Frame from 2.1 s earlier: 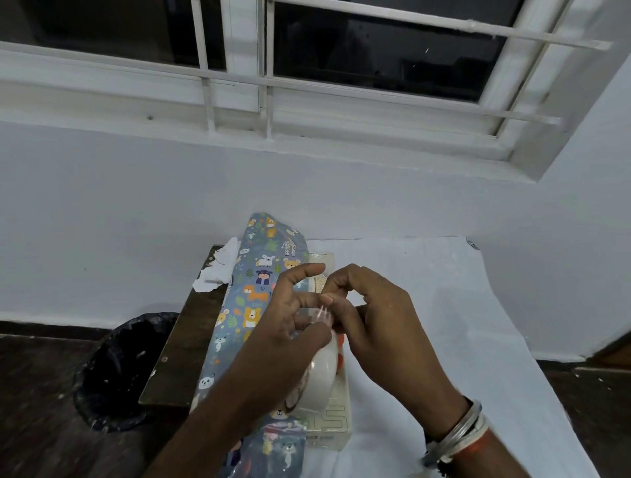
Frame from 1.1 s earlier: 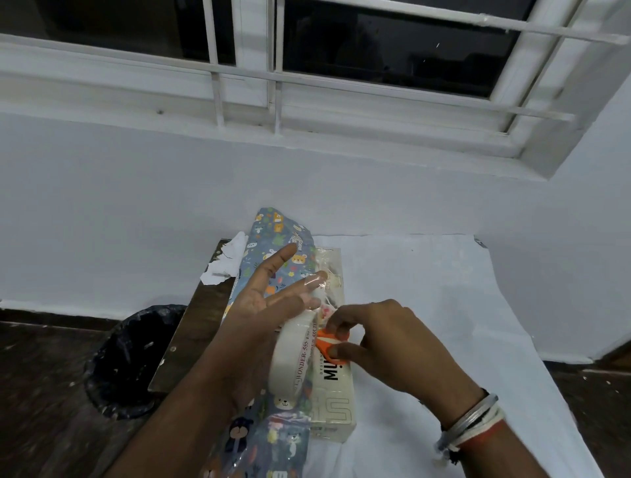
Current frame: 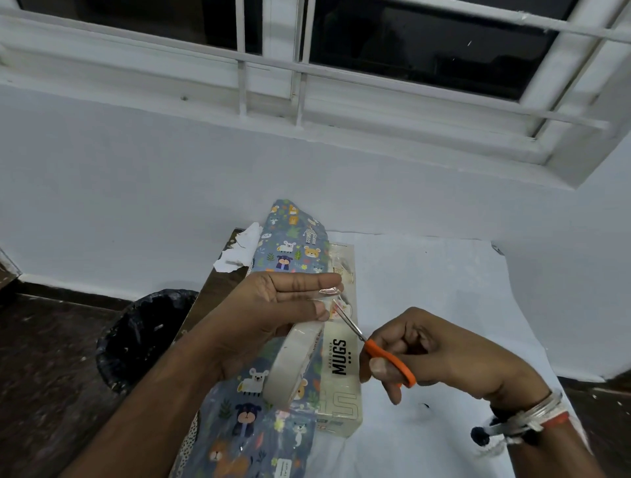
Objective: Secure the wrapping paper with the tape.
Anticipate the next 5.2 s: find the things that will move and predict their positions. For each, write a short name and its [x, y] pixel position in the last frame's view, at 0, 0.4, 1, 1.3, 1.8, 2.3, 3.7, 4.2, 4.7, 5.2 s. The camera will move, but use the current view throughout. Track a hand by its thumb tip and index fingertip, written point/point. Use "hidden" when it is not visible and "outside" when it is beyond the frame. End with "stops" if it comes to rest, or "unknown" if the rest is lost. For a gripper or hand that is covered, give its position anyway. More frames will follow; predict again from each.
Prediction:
roll of clear tape: [293, 365] [295, 375] [292, 381] [282, 378] [264, 361] [274, 367] [285, 374] [285, 374] [297, 370] [314, 357]
orange-handled scissors: [373, 347] [371, 348] [371, 353] [362, 350] [343, 327] [336, 334] stops
left hand: [322, 314]/[338, 286] [330, 327]/[346, 298] [328, 333]/[350, 293] [321, 332]/[344, 278] [299, 310]/[312, 238] [311, 315]/[315, 233] [318, 329]/[313, 257] [326, 332]/[308, 257] [332, 324]/[315, 252] [332, 310]/[319, 231]
right hand: [369, 366]/[364, 379] [369, 368]/[360, 375] [370, 377]/[361, 378] [361, 373]/[349, 349] [345, 323]/[347, 319] [332, 266]/[334, 258] [332, 291]/[358, 275] [327, 293]/[361, 274] [337, 288]/[359, 279] [320, 297]/[317, 295]

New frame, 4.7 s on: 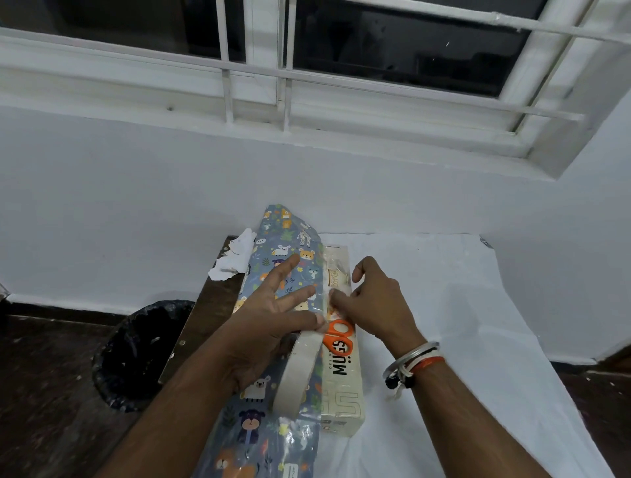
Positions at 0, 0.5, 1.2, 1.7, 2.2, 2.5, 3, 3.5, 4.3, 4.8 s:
roll of clear tape: [298, 373] [313, 359] [314, 354] [301, 354] [286, 349] [281, 347] [282, 351] [287, 362] [290, 368] [277, 363]
orange-handled scissors: [336, 338] [336, 338] [336, 338] [336, 338] [326, 336] [328, 336] [357, 327] [351, 338] [353, 338] [358, 291]
left hand: [330, 325]/[309, 255] [329, 312]/[312, 235] [333, 308]/[328, 262] [324, 305]/[313, 258] [316, 298]/[304, 245] [309, 300]/[306, 241] [305, 295]/[304, 245] [315, 308]/[316, 257] [318, 315]/[321, 260] [309, 313]/[302, 246]
right hand: [332, 289]/[354, 279] [316, 300]/[313, 298] [329, 282]/[323, 284] [330, 280]/[330, 263] [329, 336]/[329, 320] [327, 342]/[326, 323] [350, 345]/[353, 357] [347, 357]/[353, 366] [353, 357]/[355, 365] [349, 304]/[362, 287]

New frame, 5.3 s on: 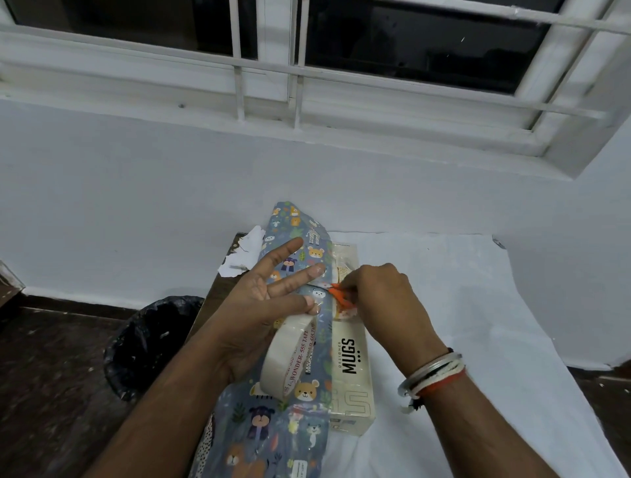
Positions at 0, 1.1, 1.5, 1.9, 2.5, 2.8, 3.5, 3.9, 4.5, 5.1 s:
roll of clear tape: [289, 357] [285, 377] [288, 380] [273, 380] [273, 386] [274, 386] [292, 377] [305, 369] [332, 300] [327, 307]
left hand: [313, 304]/[310, 244] [325, 334]/[317, 251] [323, 334]/[321, 251] [309, 331]/[307, 258] [303, 333]/[307, 277] [303, 333]/[309, 279] [321, 323]/[316, 256] [319, 314]/[316, 253] [345, 312]/[336, 310] [341, 300]/[352, 308]
right hand: [343, 288]/[341, 286] [346, 280]/[343, 267] [333, 283]/[349, 266] [345, 310]/[371, 291] [335, 380]/[364, 349] [327, 378]/[357, 347] [325, 302]/[321, 311] [316, 314]/[314, 317] [346, 290]/[339, 290] [355, 290]/[344, 289]

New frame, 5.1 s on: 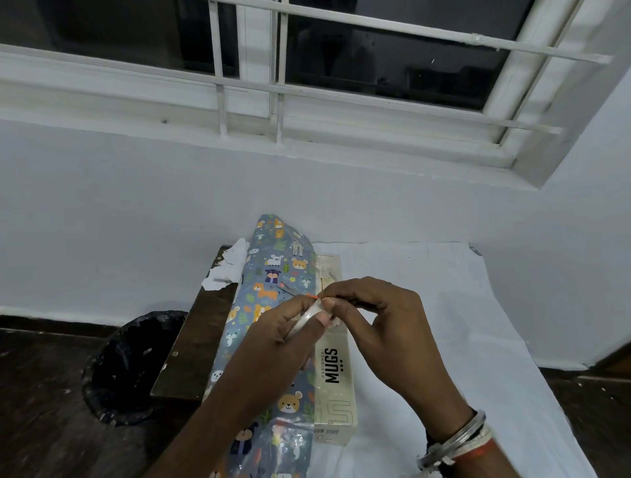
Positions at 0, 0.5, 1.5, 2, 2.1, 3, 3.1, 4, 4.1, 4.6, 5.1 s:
roll of clear tape: [308, 317] [305, 320] [248, 275] [215, 305] [223, 307] [213, 304] [221, 303] [206, 309] stops
orange-handled scissors: [308, 296] [308, 296] [310, 304] [314, 305] [310, 305] [222, 324] [216, 328] [203, 325] stops
blue animal-print wrapping paper: [296, 389] [296, 389] [296, 389] [296, 389] [296, 389] [296, 389] [296, 389] [296, 389] [296, 389] [456, 404] [556, 403]
left hand: [321, 310]/[331, 318] [321, 310]/[332, 318] [247, 280]/[254, 278] [206, 321]/[214, 309] [214, 321]/[218, 319] [191, 316]/[197, 304] [203, 312]/[207, 303] [291, 342]/[280, 320] [329, 367]/[309, 331] [397, 423]/[371, 333] [426, 388]/[398, 331]
right hand: [334, 300]/[323, 300] [332, 300]/[322, 300] [322, 330]/[314, 303] [310, 328]/[306, 300] [309, 323]/[300, 303] [207, 320]/[212, 309] [196, 321]/[213, 297] [447, 366]/[472, 348] [477, 366]/[510, 355] [561, 336]/[558, 341] outside

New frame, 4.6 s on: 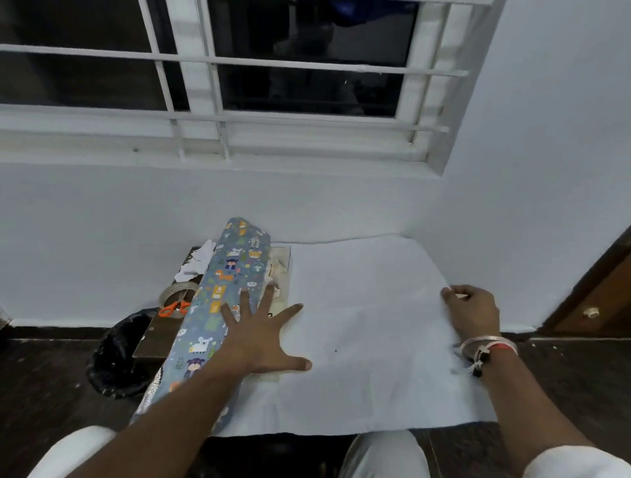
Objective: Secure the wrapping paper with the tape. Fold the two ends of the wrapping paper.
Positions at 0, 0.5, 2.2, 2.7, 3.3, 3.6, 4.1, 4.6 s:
blue animal-print wrapping paper: [340, 335] [379, 316] [256, 314] [256, 338] [264, 341] [263, 334] [267, 298] [270, 297]
left hand: [308, 357]/[296, 298] [334, 333]/[318, 295] [101, 233]/[150, 242] [281, 296]/[292, 275] [283, 300]/[284, 277] [281, 284]/[280, 283] [286, 220]/[281, 216] [295, 215]/[284, 219]
right hand: [443, 287]/[445, 293] [482, 225]/[483, 230] [255, 323]/[270, 292] [248, 364]/[268, 314] [309, 429]/[285, 386] [279, 334]/[281, 311] [270, 306]/[276, 284] [268, 308]/[273, 283]

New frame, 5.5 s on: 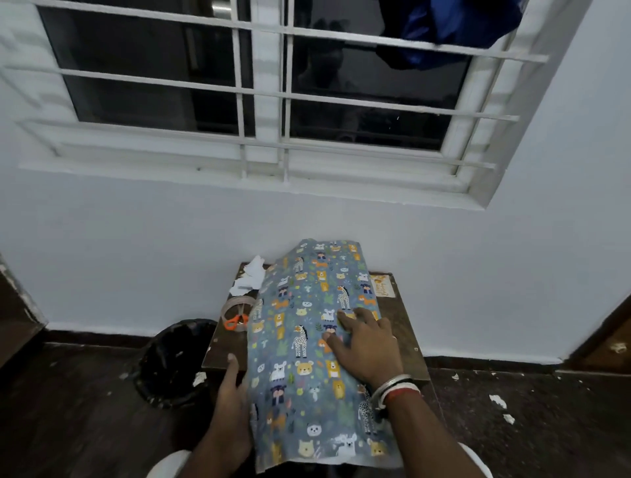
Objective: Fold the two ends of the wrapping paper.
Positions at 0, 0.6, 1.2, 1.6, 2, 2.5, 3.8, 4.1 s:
blue animal-print wrapping paper: [311, 345] [361, 334] [396, 332] [391, 336] [361, 324] [360, 317] [363, 323] [370, 324]
left hand: [240, 352]/[280, 364] [284, 322]/[328, 318] [419, 338]/[405, 324] [408, 346]/[404, 321] [344, 283]/[335, 292] [340, 283]/[342, 295] [345, 332]/[354, 270] [344, 330]/[349, 277]
right hand: [322, 333]/[338, 315] [381, 323]/[370, 308] [379, 274]/[380, 266] [374, 292]/[365, 295] [364, 320]/[357, 292] [362, 325]/[373, 283] [407, 345]/[394, 282] [396, 344]/[392, 277]

